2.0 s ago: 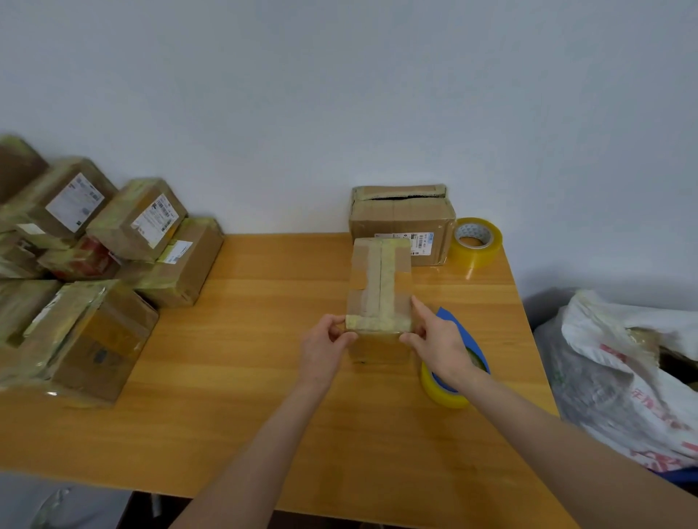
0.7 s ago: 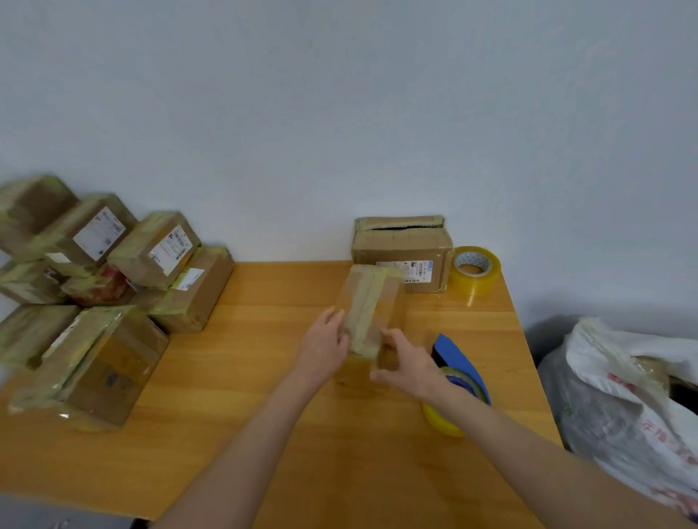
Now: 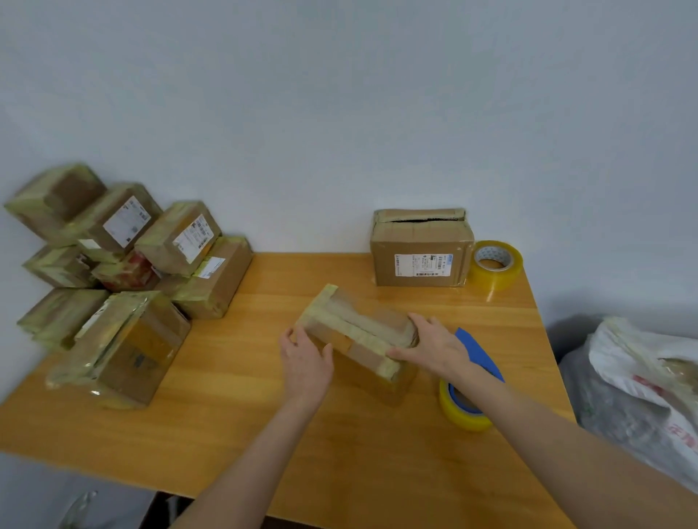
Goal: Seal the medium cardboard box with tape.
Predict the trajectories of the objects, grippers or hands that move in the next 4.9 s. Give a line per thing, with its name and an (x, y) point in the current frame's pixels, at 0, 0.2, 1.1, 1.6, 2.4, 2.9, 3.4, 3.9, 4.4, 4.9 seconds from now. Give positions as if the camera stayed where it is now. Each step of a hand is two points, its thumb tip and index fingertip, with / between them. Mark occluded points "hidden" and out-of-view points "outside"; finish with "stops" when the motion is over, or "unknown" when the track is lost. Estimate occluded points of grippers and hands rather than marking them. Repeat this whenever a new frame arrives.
medium cardboard box: (360, 340) (382, 332) (385, 326) stops
blue tape dispenser: (471, 384) (471, 384) (466, 380) (485, 328) (441, 322) (445, 325) (441, 322) (438, 337) (483, 349) (465, 364)
left hand: (328, 343)/(299, 323) (376, 344)/(355, 319) (391, 369)/(388, 320) (393, 318)/(379, 292) (404, 329)/(405, 326) (385, 320)/(376, 322) (374, 304)/(403, 332) (379, 323)/(379, 330) (343, 339)/(341, 348) (350, 348)/(350, 360)
right hand: (385, 347)/(409, 309) (396, 338)/(417, 335) (478, 391)/(495, 384) (477, 335)/(488, 318) (446, 342)/(441, 307) (450, 339)/(446, 310) (453, 339)/(438, 302) (445, 357)/(423, 307) (498, 370)/(473, 323) (479, 388)/(459, 341)

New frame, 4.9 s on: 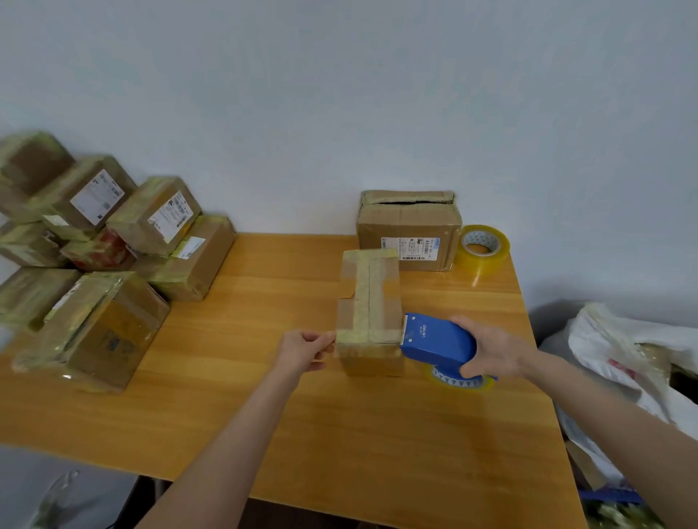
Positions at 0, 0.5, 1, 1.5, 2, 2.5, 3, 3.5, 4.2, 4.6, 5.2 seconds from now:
medium cardboard box: (370, 310) (370, 310) (366, 302) (371, 301) (368, 301) (360, 303) (361, 302) (361, 303) (363, 300) (361, 291) (255, 245)
blue tape dispenser: (447, 349) (436, 352) (440, 354) (462, 360) (456, 363) (430, 361) (443, 356) stops
left hand: (332, 333)/(332, 344) (338, 329)/(339, 316) (370, 356)/(375, 314) (371, 354)/(378, 311) (368, 354)/(380, 313) (371, 339)/(358, 309) (344, 332)/(324, 308) (340, 342)/(331, 328) (338, 337)/(326, 299) (363, 328)/(339, 307) (211, 268)/(205, 259)
right hand: (460, 373)/(442, 326) (444, 379)/(432, 329) (441, 375)/(429, 314) (469, 377)/(445, 321) (441, 366)/(440, 347) (430, 339)/(450, 336) (372, 326)/(397, 300) (385, 338)/(388, 304) (374, 339)/(377, 309) (357, 333)/(380, 310) (253, 273)/(268, 258)

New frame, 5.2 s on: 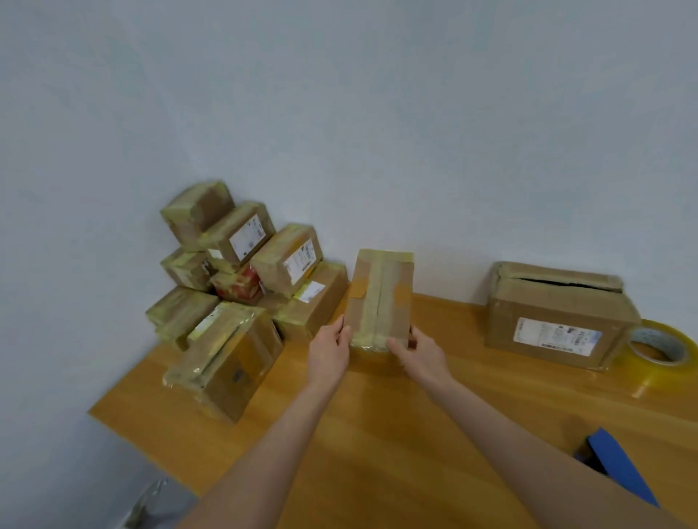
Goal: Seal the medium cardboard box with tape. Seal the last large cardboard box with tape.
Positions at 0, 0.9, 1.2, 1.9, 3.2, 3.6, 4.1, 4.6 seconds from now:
medium cardboard box: (380, 302) (340, 292) stops
large cardboard box with worn flaps: (560, 314) (560, 314) (560, 314) (486, 349) (489, 420) (489, 419) (481, 418) (507, 465)
blue tape dispenser: (618, 469) (618, 469) (618, 469) (618, 469) (596, 497) (591, 486) (594, 421) (575, 384)
left hand: (346, 324)/(338, 312) (352, 282)/(356, 273) (444, 292)/(441, 281) (446, 318)/(425, 317) (504, 479)/(491, 398) (499, 477)/(500, 421) (484, 360)/(463, 309) (472, 402)/(421, 389)
right hand: (385, 336)/(397, 322) (378, 302)/(392, 296) (506, 298)/(522, 289) (540, 341)/(558, 350) (591, 502)/(631, 526) (604, 498)/(629, 516) (600, 430)/(599, 423) (584, 401)/(581, 364)

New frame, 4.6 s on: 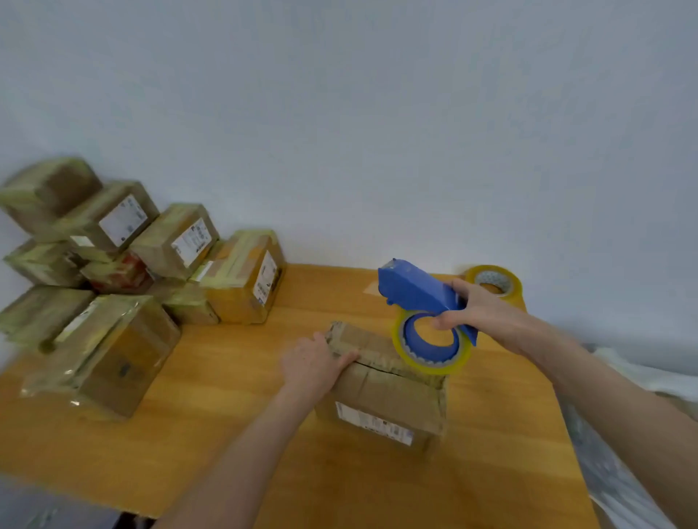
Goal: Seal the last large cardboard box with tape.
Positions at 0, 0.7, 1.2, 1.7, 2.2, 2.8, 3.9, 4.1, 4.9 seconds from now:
large cardboard box with worn flaps: (382, 390) (375, 401) (375, 401) (375, 401) (378, 404) (386, 399) (366, 386) (360, 386) (355, 386)
blue tape dispenser: (428, 316) (372, 331) (392, 349) (391, 352) (388, 354) (433, 358) (469, 379) (459, 379) (487, 411)
left hand: (356, 348)/(315, 346) (318, 318)/(321, 327) (292, 337)/(292, 354) (303, 346)/(295, 334) (358, 408)/(346, 344) (380, 414)/(367, 346) (346, 410)/(345, 364) (372, 414)/(361, 344) (380, 426)/(376, 373)
right hand: (427, 325)/(427, 298) (371, 348)/(364, 309) (383, 361)/(381, 322) (377, 360)/(378, 321) (377, 365)/(380, 321) (420, 366)/(422, 327) (471, 392)/(455, 345) (463, 394)/(446, 343) (505, 432)/(475, 386)

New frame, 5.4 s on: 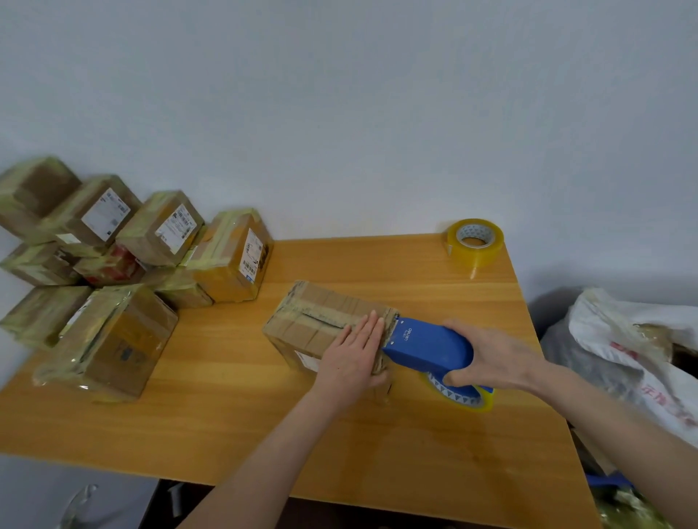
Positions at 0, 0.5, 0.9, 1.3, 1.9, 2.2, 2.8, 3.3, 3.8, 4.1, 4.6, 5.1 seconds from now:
large cardboard box with worn flaps: (332, 336) (334, 333) (336, 332) (327, 325) (330, 322) (344, 313) (346, 304) (338, 314) stops
blue tape dispenser: (440, 359) (464, 373) (449, 385) (424, 371) (449, 338) (440, 297) (405, 254) (388, 269) (388, 282) (383, 287) (371, 296) (427, 318)
left hand: (393, 364)/(380, 311) (391, 364)/(382, 311) (390, 365)/(381, 310) (376, 363)/(384, 311) (389, 334)/(361, 297) (360, 337)/(369, 303) (351, 317)/(363, 298) (338, 260)/(344, 267) (315, 268)/(330, 292) (330, 291)/(331, 300) (317, 290)/(321, 299) (282, 322)/(283, 335)
right hand: (441, 380)/(435, 331) (475, 403)/(459, 339) (462, 416)/(452, 353) (430, 392)/(423, 339) (443, 350)/(448, 322) (436, 312)/(445, 278) (418, 275)/(404, 242) (402, 293)/(378, 251) (403, 302)/(381, 266) (395, 307)/(376, 271) (374, 320)/(364, 274) (434, 337)/(420, 295)

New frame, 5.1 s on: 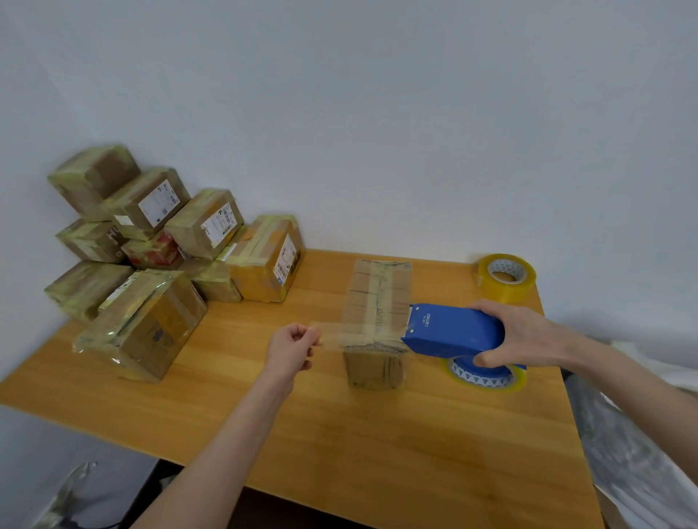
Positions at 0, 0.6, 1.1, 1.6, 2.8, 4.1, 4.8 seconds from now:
large cardboard box with worn flaps: (377, 322) (377, 322) (375, 314) (379, 312) (376, 309) (371, 308) (371, 305)
blue tape dispenser: (462, 342) (453, 360) (441, 360) (463, 361) (471, 367) (453, 376) (453, 376)
left hand: (316, 326)/(317, 339) (332, 337)/(334, 351) (371, 351)/(378, 322) (370, 364)/(387, 326) (378, 363)/(382, 321) (347, 343)/(343, 310) (361, 332)/(335, 309)
right hand: (469, 363)/(458, 319) (460, 384)/(446, 341) (444, 385)/(437, 341) (475, 384)/(451, 332) (464, 368)/(466, 350) (373, 345)/(387, 324) (384, 342)/(382, 315)

